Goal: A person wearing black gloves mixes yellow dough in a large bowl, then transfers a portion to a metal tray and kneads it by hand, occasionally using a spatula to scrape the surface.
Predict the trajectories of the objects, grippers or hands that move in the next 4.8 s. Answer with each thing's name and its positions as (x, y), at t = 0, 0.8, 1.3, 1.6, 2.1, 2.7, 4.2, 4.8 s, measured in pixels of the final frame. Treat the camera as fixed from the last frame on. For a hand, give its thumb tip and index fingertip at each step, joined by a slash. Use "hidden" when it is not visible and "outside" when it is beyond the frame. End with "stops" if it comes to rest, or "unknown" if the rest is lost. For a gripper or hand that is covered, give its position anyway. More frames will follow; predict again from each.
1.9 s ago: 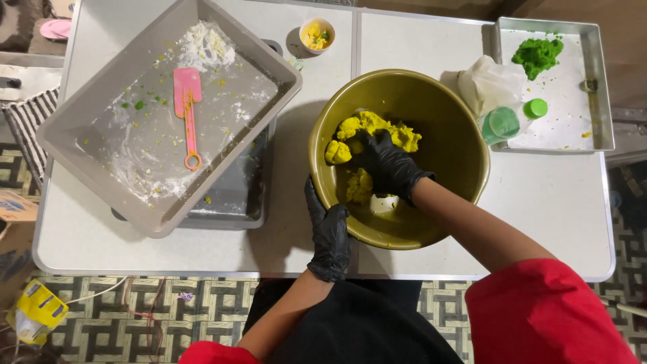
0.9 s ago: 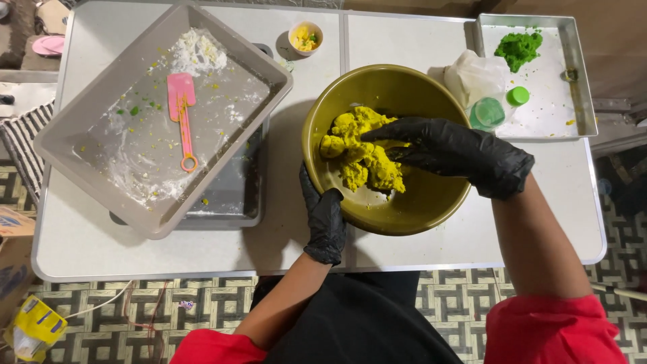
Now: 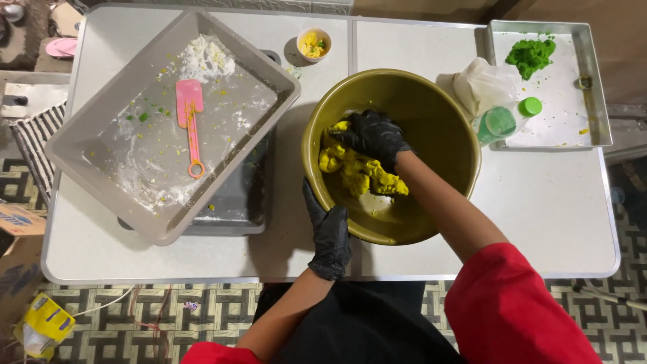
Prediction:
large olive-green bowl: (391, 157) (396, 158) (394, 150) (395, 150) (402, 156) (398, 156) (402, 155) (401, 146)
crumbly batch of yellow dough: (359, 165) (382, 182) (353, 176) (354, 167) (372, 168) (382, 181) (368, 176) (379, 160)
left hand: (343, 198)/(303, 174) (350, 189)/(309, 167) (345, 184)/(305, 165) (344, 179)/(304, 160) (352, 179)/(312, 159) (345, 175)/(308, 154) (352, 174)/(314, 154) (347, 166)/(310, 147)
right hand: (337, 137)/(346, 120) (402, 210)/(396, 173) (359, 176)/(338, 155) (359, 151)/(345, 134) (360, 126)/(357, 118) (410, 198)/(409, 168) (346, 157)/(347, 122) (412, 152)/(405, 111)

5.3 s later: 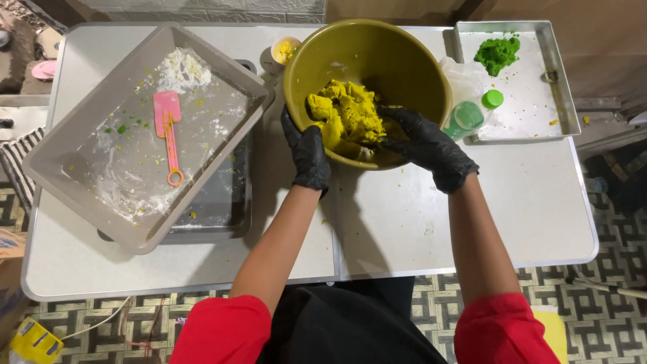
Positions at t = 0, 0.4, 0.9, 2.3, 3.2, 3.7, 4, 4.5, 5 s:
large olive-green bowl: (367, 94) (373, 70) (370, 76) stops
crumbly batch of yellow dough: (346, 113) (346, 93) (348, 88) stops
light beige-gray floured tray: (150, 138) (150, 138) (150, 138) (198, 152) (358, 216) (354, 203) (354, 203) (359, 203) (359, 200)
pink spatula: (170, 135) (170, 135) (170, 135) (170, 135) (170, 135) (170, 135) (358, 200) (370, 200) (359, 179)
left hand: (319, 114)/(283, 100) (328, 90)/(293, 71) (260, 130)/(262, 126) (280, 212)/(263, 207) (320, 299)/(324, 291) (301, 300)/(312, 291) (266, 268)/(269, 273) (271, 255)/(266, 255) (281, 254)/(271, 234)
right hand: (380, 147)/(378, 110) (349, 112)/(352, 69) (378, 76)/(391, 31) (310, 143)/(317, 124) (446, 236)/(456, 242) (435, 208)/(453, 191) (339, 234)/(342, 216) (383, 224)/(391, 205) (376, 193)/(375, 181)

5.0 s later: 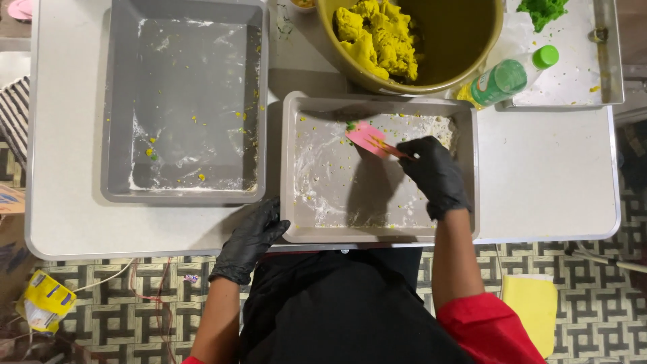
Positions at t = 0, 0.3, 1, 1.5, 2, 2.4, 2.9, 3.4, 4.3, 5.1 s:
light beige-gray floured tray: (379, 168) (380, 169) (379, 166) (377, 171) (377, 164) (377, 154) (375, 152) stops
pink spatula: (380, 145) (370, 143) (371, 141) (464, 187) (459, 170) (460, 156) (454, 144) (452, 140) (420, 144) (440, 195)
left hand: (297, 222)/(285, 201) (290, 225)/(282, 200) (297, 221)/(286, 201) (289, 220)/(280, 208) (287, 212)/(282, 204) (289, 203)/(280, 193) (294, 199)/(288, 187) (291, 198)/(291, 192) (283, 200)/(281, 189) (287, 196)/(279, 187)
right hand: (399, 161)/(399, 148) (390, 154)/(387, 142) (395, 155)/(394, 145) (480, 214)/(481, 206) (473, 195)/(477, 188) (475, 181)/(477, 175) (463, 168)/(465, 159) (459, 164)/(462, 151) (434, 172)/(436, 155) (467, 218)/(472, 198)

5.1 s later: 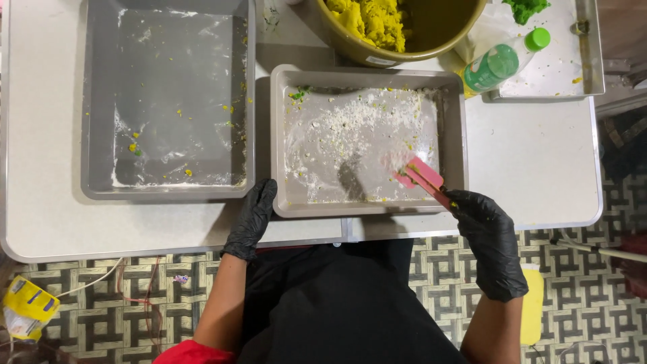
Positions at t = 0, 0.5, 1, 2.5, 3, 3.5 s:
pink spatula: (430, 185) (425, 140) (384, 131) (422, 149) (428, 162) (428, 151)
left hand: (277, 191)/(269, 182) (249, 196)/(259, 184) (251, 193)/(259, 183) (256, 192)/(264, 182) (252, 196)/(260, 185) (251, 198)/(262, 182)
right hand: (456, 208)/(462, 188) (432, 160)/(431, 151) (393, 158)/(391, 144) (439, 182)/(447, 167) (451, 181)/(460, 171) (448, 43)/(462, 2)

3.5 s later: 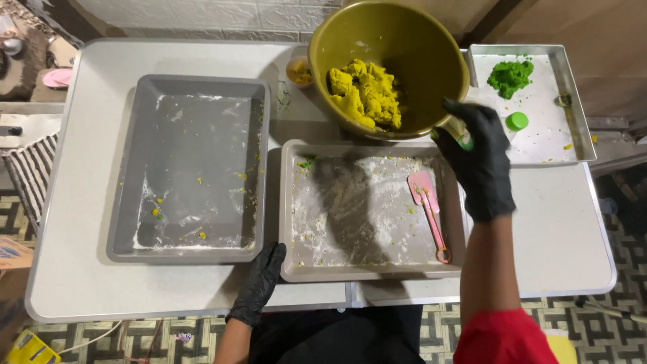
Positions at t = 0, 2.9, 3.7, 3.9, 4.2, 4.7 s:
left hand: (260, 260)/(271, 243) (281, 271)/(282, 250) (282, 259)/(274, 247) (283, 255)/(275, 249) (272, 261)/(266, 244) (255, 258)/(271, 251)
right hand: (436, 135)/(444, 105) (346, 98)/(343, 85) (363, 102)/(365, 61) (389, 197)/(403, 137) (370, 250)/(364, 204) (358, 231)/(358, 214)

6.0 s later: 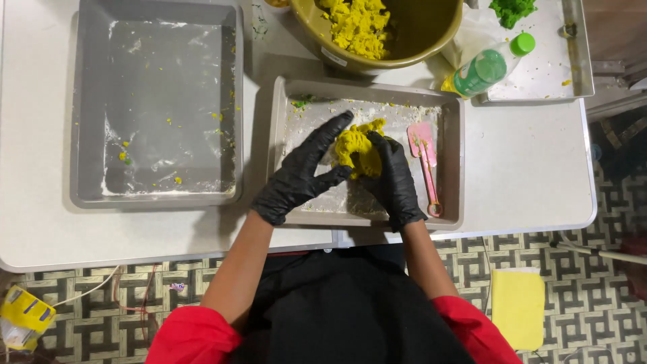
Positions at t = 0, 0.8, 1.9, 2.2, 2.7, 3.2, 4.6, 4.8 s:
lump of yellow dough: (360, 150) (363, 150) (373, 141) (347, 132) (359, 138) (360, 140) (344, 140) (342, 139)
light beige-gray floured tray: (366, 154) (365, 147) (359, 142) (355, 139) (352, 140) (360, 147) stops
left hand: (352, 170)/(346, 115) (277, 151)/(278, 117) (268, 149)/(264, 111) (264, 151)/(260, 115) (263, 152)/(260, 118) (268, 153)/(264, 118) stops
right hand: (355, 180)/(370, 132) (352, 137)/(363, 112) (361, 148)/(374, 128) (343, 141)/(347, 116) (371, 179)/(391, 121) (373, 164)/(377, 122) (355, 183)/(334, 125) (346, 174)/(337, 123)

